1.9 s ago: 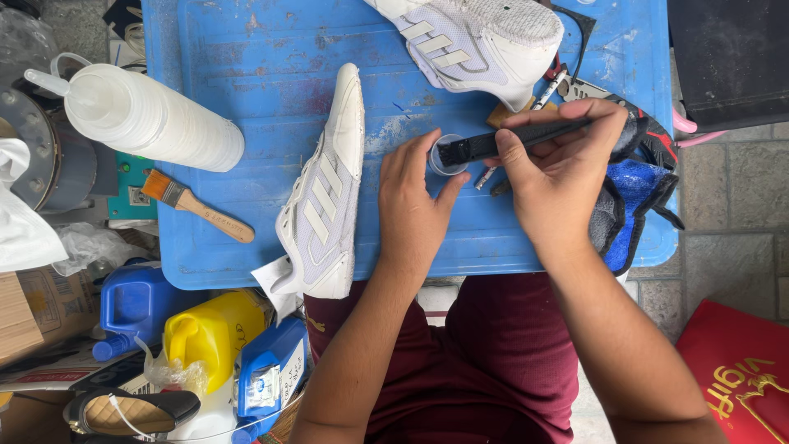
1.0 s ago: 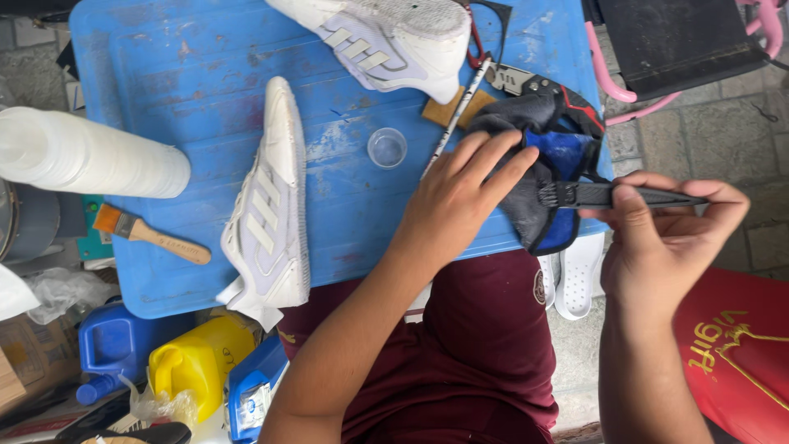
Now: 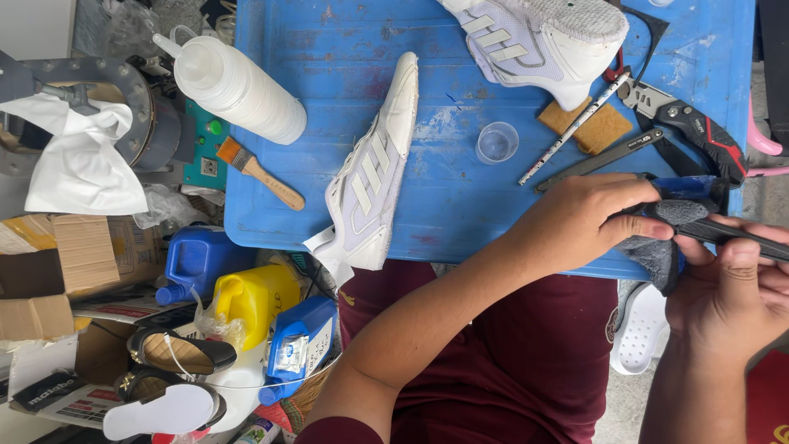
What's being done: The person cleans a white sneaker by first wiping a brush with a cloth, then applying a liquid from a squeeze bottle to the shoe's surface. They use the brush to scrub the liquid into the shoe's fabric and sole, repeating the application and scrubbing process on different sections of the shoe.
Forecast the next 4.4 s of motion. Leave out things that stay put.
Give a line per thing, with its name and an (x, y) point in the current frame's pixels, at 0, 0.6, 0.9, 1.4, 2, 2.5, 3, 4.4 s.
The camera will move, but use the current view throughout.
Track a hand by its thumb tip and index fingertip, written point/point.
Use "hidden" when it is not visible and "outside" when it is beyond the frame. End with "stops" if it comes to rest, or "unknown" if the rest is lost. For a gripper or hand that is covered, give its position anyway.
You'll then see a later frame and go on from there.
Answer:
black plastic brush: (734, 237) (763, 251) (763, 254) (768, 297) (786, 280) (779, 265) (776, 331) (752, 271)
grey and blue cloth: (666, 232) (693, 280) (678, 291) (629, 332) (681, 321) (676, 288) (636, 337) (648, 326)
left hand: (671, 236)/(655, 209) (688, 262)/(678, 240) (710, 277)/(664, 246) (682, 336)/(642, 297) (693, 297)/(685, 282) (649, 230)/(658, 231) (647, 350)/(648, 330) (647, 296)/(636, 270)
right hand: (737, 247)/(738, 245) outside/(757, 256) outside/(758, 264) outside/(787, 278) outside outside outside (779, 275)/(756, 270)

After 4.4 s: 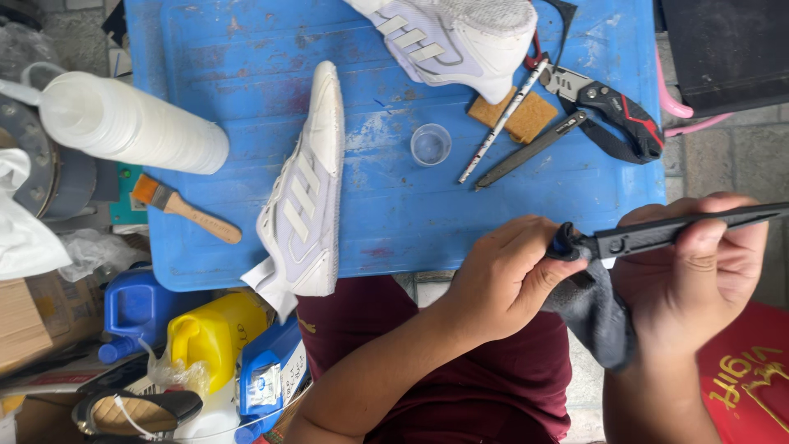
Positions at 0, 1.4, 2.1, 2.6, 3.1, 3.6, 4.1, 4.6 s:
black plastic brush: (678, 229) (662, 226) (665, 235) (758, 281) (706, 294) (769, 255) (674, 28) (649, 104)
grey and blue cloth: (592, 302) (540, 306) (562, 293) (533, 265) (621, 283) (646, 246) (617, 112) (585, 94)
left hand: (589, 271)/(575, 246) (555, 270)/(558, 233) (566, 256)/(570, 224) (513, 198)/(527, 197) (634, 315)/(637, 236) (581, 289)/(579, 232) (456, 248)/(426, 196) (194, 211)/(103, 201)
right hand: (701, 230)/(682, 227) (671, 216)/(685, 216) (712, 230)/(703, 230) (776, 260)/(754, 250) (634, 289)/(673, 296) (692, 241)/(745, 233) (635, 59)/(679, 28) (594, 106)/(628, 101)

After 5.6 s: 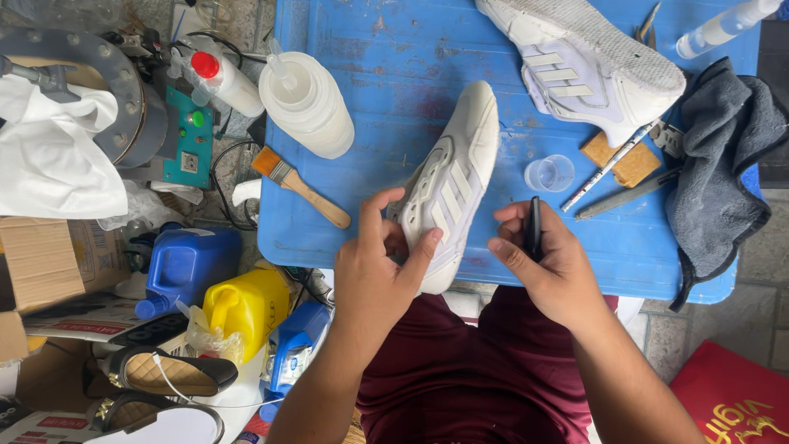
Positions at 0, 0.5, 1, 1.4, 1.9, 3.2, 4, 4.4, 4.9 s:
black plastic brush: (534, 229) (527, 232) (518, 242) (531, 269) (547, 302) (652, 307) (613, 289) (615, 272) (615, 266)
large white squeeze bottle: (307, 105) (307, 105) (290, 104) (510, 227) (586, 236) (617, 278) (564, 280) (568, 268) (568, 261)
white sneaker: (450, 187) (434, 181) (441, 174) stops
left hand: (438, 236)/(399, 194) (409, 222)/(394, 201) (345, 118)/(249, 61) (516, 297)/(444, 224) (529, 247)/(505, 228) (602, 274)/(605, 248) (554, 254)/(552, 247) (551, 245)/(556, 226) (551, 260)/(563, 236)
right hand: (495, 245)/(502, 220) (493, 235)/(497, 208) (489, 242)/(477, 236) (588, 218)/(505, 192) (670, 226)/(587, 195) (556, 307)/(626, 244) (527, 329)/(567, 251) (542, 323)/(554, 236) (542, 313)/(548, 223)

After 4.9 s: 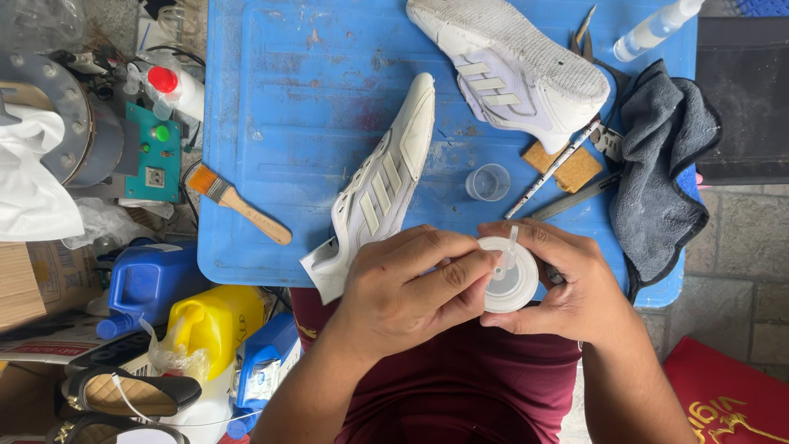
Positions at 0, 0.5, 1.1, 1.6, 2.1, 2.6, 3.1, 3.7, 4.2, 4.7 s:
left hand: (484, 275)/(490, 253) (475, 245)/(468, 240) (451, 302)/(449, 279) (482, 295)/(483, 274) (468, 286)/(461, 277) (467, 286)/(462, 274) (461, 273)/(452, 268) (447, 264)/(436, 257) (433, 276)/(422, 255) (442, 266)/(429, 265)
right hand: (487, 325)/(490, 235) (489, 322)/(496, 233) (490, 315)/(499, 234) (497, 302)/(511, 227) (498, 294)/(516, 222) (496, 300)/(510, 226) (497, 297)/(511, 222) (490, 294)/(505, 220) stops

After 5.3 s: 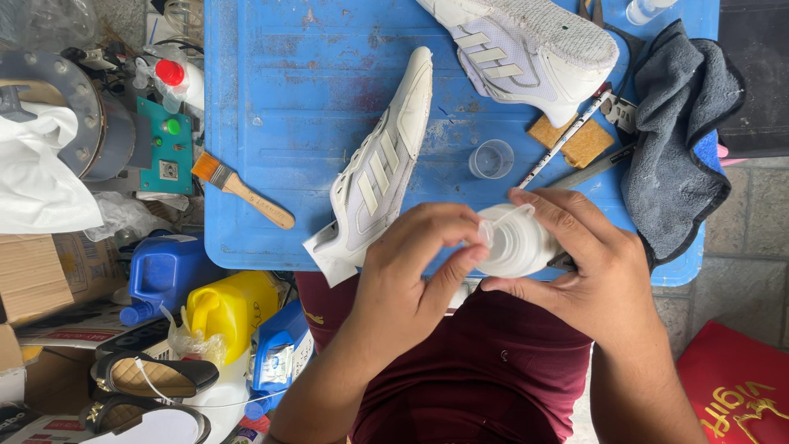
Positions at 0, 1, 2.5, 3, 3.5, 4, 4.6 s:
black plastic brush: (561, 261) hidden (557, 229) (566, 223) (577, 215) (591, 206) hidden
large white squeeze bottle: (515, 241) (536, 231) (502, 254) (555, 211) (563, 215) (712, 145) (741, 129)
white sneaker: (383, 158) (386, 171) (413, 185) (416, 250) (421, 270) (386, 262) (406, 209)
left hand: (483, 252)/(470, 237) (328, 218)/(335, 211) (391, 268)/(402, 216) (372, 311)/(389, 250) (399, 321)/(393, 280) (361, 312)/(346, 274) (382, 250)/(373, 224)
right hand: (491, 283)/(523, 196) (603, 220)/(521, 176) (534, 256)/(490, 192) (614, 208)/(537, 156) (642, 207)/(539, 172) outside/(719, 59) outside/(768, 1)

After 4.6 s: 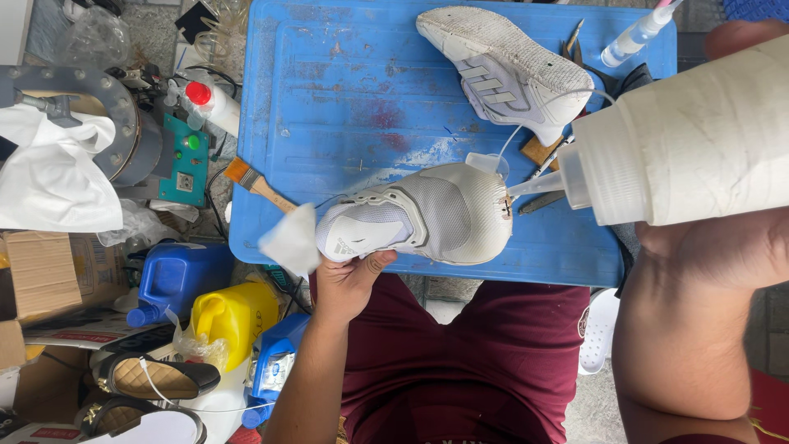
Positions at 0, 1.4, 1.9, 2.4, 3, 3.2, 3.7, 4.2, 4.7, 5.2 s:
black plastic brush: hidden hidden hidden hidden (560, 208) (553, 230) (582, 255) (543, 290) (686, 227) (658, 217)
large white squeeze bottle: (697, 142) (678, 154) (676, 163) (683, 163) (606, 154) (600, 177) (638, 213) (641, 201) stops
white sneaker: (417, 218) (417, 220) (414, 219) (413, 220) (382, 225) (386, 234) (390, 228) (393, 225) (407, 234) (401, 234)
left hand: (391, 257)/(384, 233) (393, 257)/(387, 235) (393, 256)/(386, 235) (393, 259)/(385, 235) (379, 270)/(359, 227) (380, 270)/(359, 229) (381, 258)/(362, 220) (382, 254)/(366, 219) (384, 262)/(372, 235) (382, 262)/(370, 236)
right hand: outside/(712, 49) outside/(700, 62) outside/(703, 72) outside/(700, 85) (634, 155)/(583, 131) (617, 178)/(570, 156) (634, 211)/(600, 194) (552, 301)/(542, 259) (676, 224)/(708, 205) (655, 235)/(640, 194)

